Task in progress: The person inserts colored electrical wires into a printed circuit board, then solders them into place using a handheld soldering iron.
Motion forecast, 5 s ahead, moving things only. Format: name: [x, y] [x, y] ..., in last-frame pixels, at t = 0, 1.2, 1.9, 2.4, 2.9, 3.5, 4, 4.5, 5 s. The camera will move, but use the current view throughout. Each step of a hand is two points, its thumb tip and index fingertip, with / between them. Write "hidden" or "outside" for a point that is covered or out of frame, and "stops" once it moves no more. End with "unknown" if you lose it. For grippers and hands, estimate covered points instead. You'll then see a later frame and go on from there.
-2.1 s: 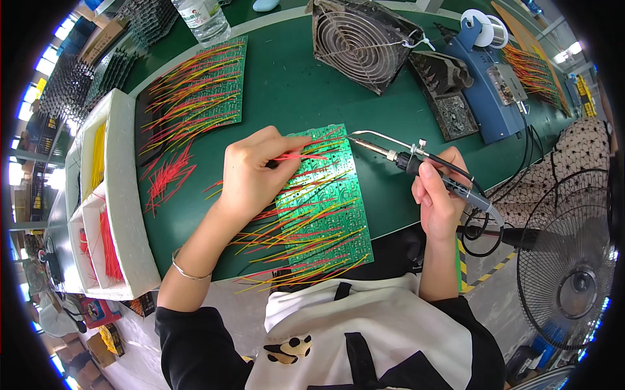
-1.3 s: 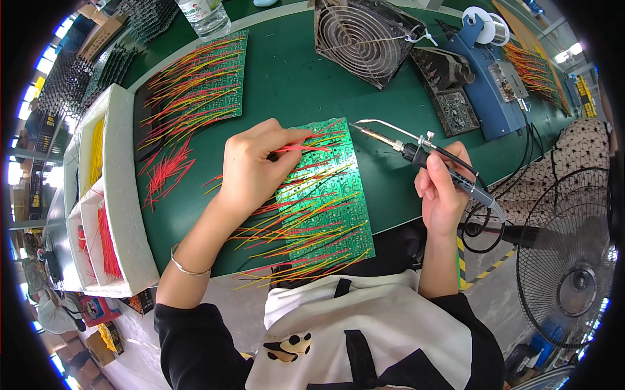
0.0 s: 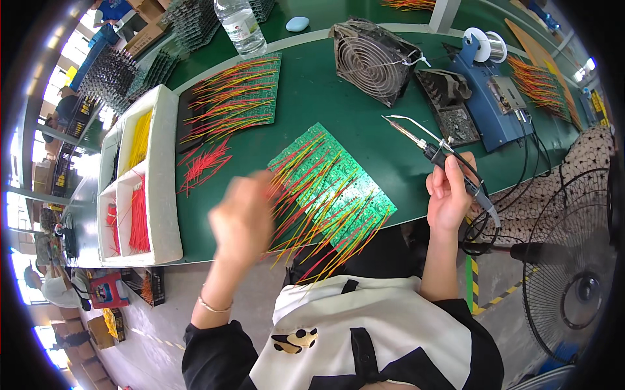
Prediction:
soldering iron with solder feed tube: [444, 162] [439, 166] [434, 164] [416, 164] [413, 167] [413, 168] [422, 164] [431, 162] [444, 173]
green circuit board with colored wires: [330, 187] [332, 173] stops
small bunch of red wires: [272, 185] [310, 170] [310, 175] [315, 175] [314, 176] [319, 179] [320, 179] [279, 148] hidden
left hand: [268, 188]/[271, 173] [308, 157]/[316, 149] [307, 162]/[315, 149] [308, 161]/[315, 150] [306, 161]/[313, 149] [309, 160]/[315, 151] [309, 159]/[316, 151] [271, 134]/[269, 130] [319, 172]/[315, 167]
right hand: [451, 157]/[452, 168] [443, 165]/[448, 169] [443, 166]/[446, 167] [422, 163]/[429, 166] [418, 162]/[425, 166] [417, 164]/[426, 167] [432, 162]/[435, 167] [442, 161]/[443, 167] [454, 174]/[455, 180]

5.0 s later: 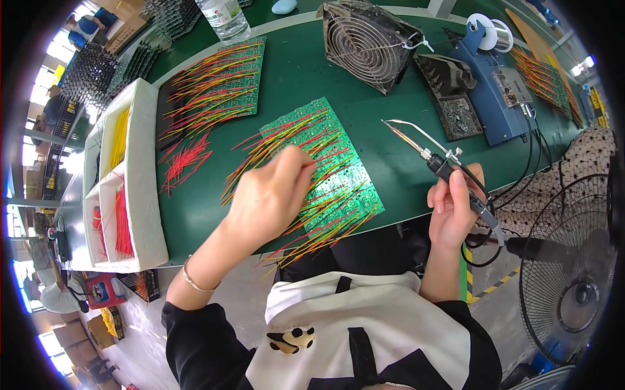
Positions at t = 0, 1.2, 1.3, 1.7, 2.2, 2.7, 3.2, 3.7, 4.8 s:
soldering iron with solder feed tube: [445, 171] [437, 185] [437, 185] [436, 184] [436, 185] [425, 190] [422, 190] [421, 191] [436, 179]
small bunch of red wires: hidden [322, 193] [323, 193] [323, 194] [322, 195] [324, 195] [325, 197] [325, 197] [312, 184]
left hand: [307, 169]/[303, 164] [316, 174]/[317, 171] [316, 174]/[317, 171] [318, 174]/[316, 173] [317, 172]/[318, 171] [317, 173]/[320, 170] [316, 175]/[319, 172] [313, 177]/[314, 180] [296, 171]/[298, 168]
right hand: [457, 173]/[458, 178] [448, 187]/[452, 187] [448, 188]/[452, 187] [448, 190]/[452, 188] [447, 190]/[451, 188] [430, 191]/[438, 191] [427, 192]/[437, 193] [425, 193]/[437, 194] [449, 186]/[451, 182]

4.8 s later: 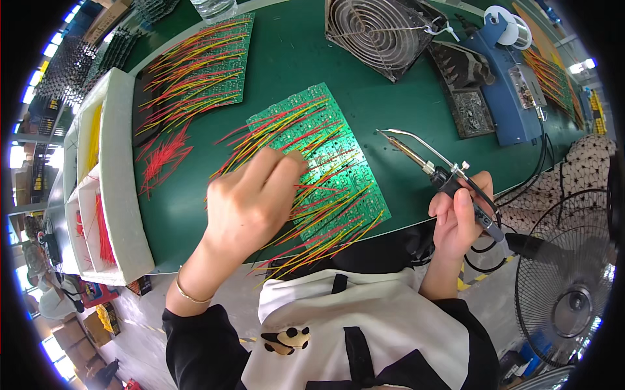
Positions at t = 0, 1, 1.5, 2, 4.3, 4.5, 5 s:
soldering iron with solder feed tube: [447, 182] [453, 188] [445, 191] [443, 193] [438, 192] [440, 192] [452, 190]
green circuit board with colored wires: [320, 164] [315, 139] stops
small bunch of red wires: [309, 186] [330, 207] [330, 209] [330, 204] hidden [332, 204] [352, 237]
left hand: [288, 170]/[292, 169] [313, 168]/[330, 149] [310, 173]/[325, 162] [316, 171]/[324, 160] unknown
right hand: [462, 192]/[463, 186] [464, 193]/[465, 189] [456, 198]/[461, 194] [456, 200]/[460, 196] [451, 197]/[454, 195] [453, 195]/[454, 193] [466, 197]/[466, 193]

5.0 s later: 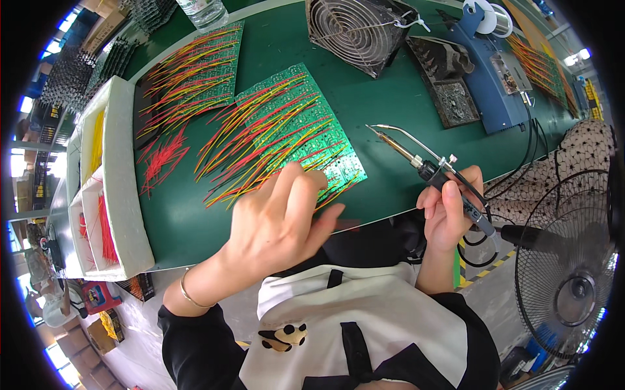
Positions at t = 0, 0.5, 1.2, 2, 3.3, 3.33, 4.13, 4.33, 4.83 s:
soldering iron with solder feed tube: [436, 177] [444, 190] [437, 193] [436, 193] [427, 207] [427, 207] [429, 209] [429, 209] [436, 207]
small bunch of red wires: [337, 223] [334, 181] [340, 176] stops
left hand: [324, 204]/[316, 187] [320, 189]/[327, 184] [320, 188]/[332, 177] [319, 190]/[335, 175] stops
right hand: [450, 182]/[451, 179] [456, 197]/[458, 191] [447, 198]/[452, 193] [445, 197]/[452, 194] [439, 209]/[445, 205] [440, 208]/[445, 205] [440, 210]/[445, 206] [441, 210]/[446, 208] [453, 209]/[455, 205]

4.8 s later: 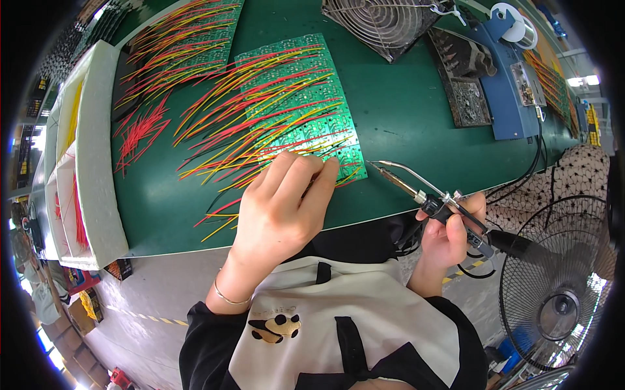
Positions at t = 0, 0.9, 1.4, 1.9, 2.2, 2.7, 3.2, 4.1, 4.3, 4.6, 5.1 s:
soldering iron with solder feed tube: [439, 212] [455, 152] [450, 154] [450, 152] [450, 151] [449, 149] [452, 152] [449, 147] [449, 150] [452, 152] [443, 159]
green circuit board with colored wires: [301, 115] [298, 113] [298, 110] [299, 111] [300, 110] [297, 111] [299, 112] [299, 112] [298, 112] [274, 94] hidden
left hand: [311, 181]/[330, 163] [252, 94]/[249, 88] [279, 91]/[274, 83] [268, 82]/[265, 78] [269, 77]/[265, 74] [272, 60]/[270, 58] [236, 95]/[245, 82] [298, 206]/[296, 176] [291, 199]/[299, 171] [229, 154]/[248, 122] unknown
right hand: [458, 216]/[458, 211] [471, 155]/[466, 163] [463, 156]/[463, 162] [464, 155]/[463, 160] [463, 154]/[463, 159] [464, 154]/[462, 159] [466, 156]/[467, 159] [466, 153]/[463, 159] [463, 155]/[464, 160] [463, 154]/[461, 159] [447, 159]/[448, 163]

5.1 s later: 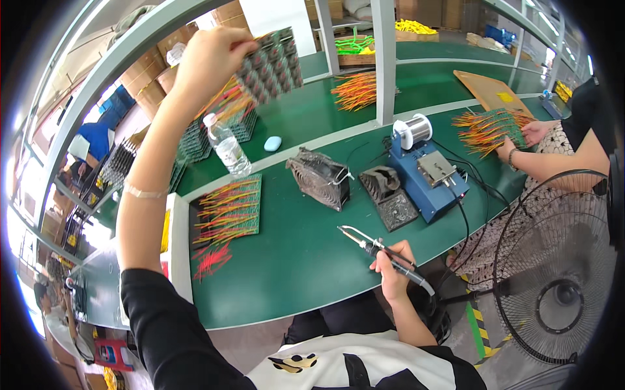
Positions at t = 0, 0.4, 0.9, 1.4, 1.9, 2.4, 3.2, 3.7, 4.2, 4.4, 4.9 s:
soldering iron with solder feed tube: [381, 253] [383, 255] [387, 262] [383, 258] [387, 261] [386, 262] [390, 265] [423, 295] [462, 299] [458, 306] [413, 292]
green circuit board with colored wires: [266, 70] [301, 62] [332, 74] [444, 78] [328, 76] [307, 108] [303, 119] stops
left hand: [255, 47]/[253, 44] [323, 60]/[327, 57] [337, 81]/[335, 77] [438, 87]/[438, 84] [336, 85]/[337, 81] [313, 111]/[318, 107] [316, 95]/[316, 87] [333, 359]/[377, 373] [242, 295]/[243, 261] [228, 300]/[239, 274] [309, 307]/[277, 268]
right hand: [381, 252]/[387, 254] [385, 258]/[394, 260] [387, 263]/[395, 265] [383, 260]/[390, 262] [385, 262]/[391, 263] [384, 265]/[393, 265] [379, 264]/[395, 259] [418, 299]/[429, 297] [467, 315]/[470, 303] [464, 323]/[462, 307] [422, 307]/[427, 290]

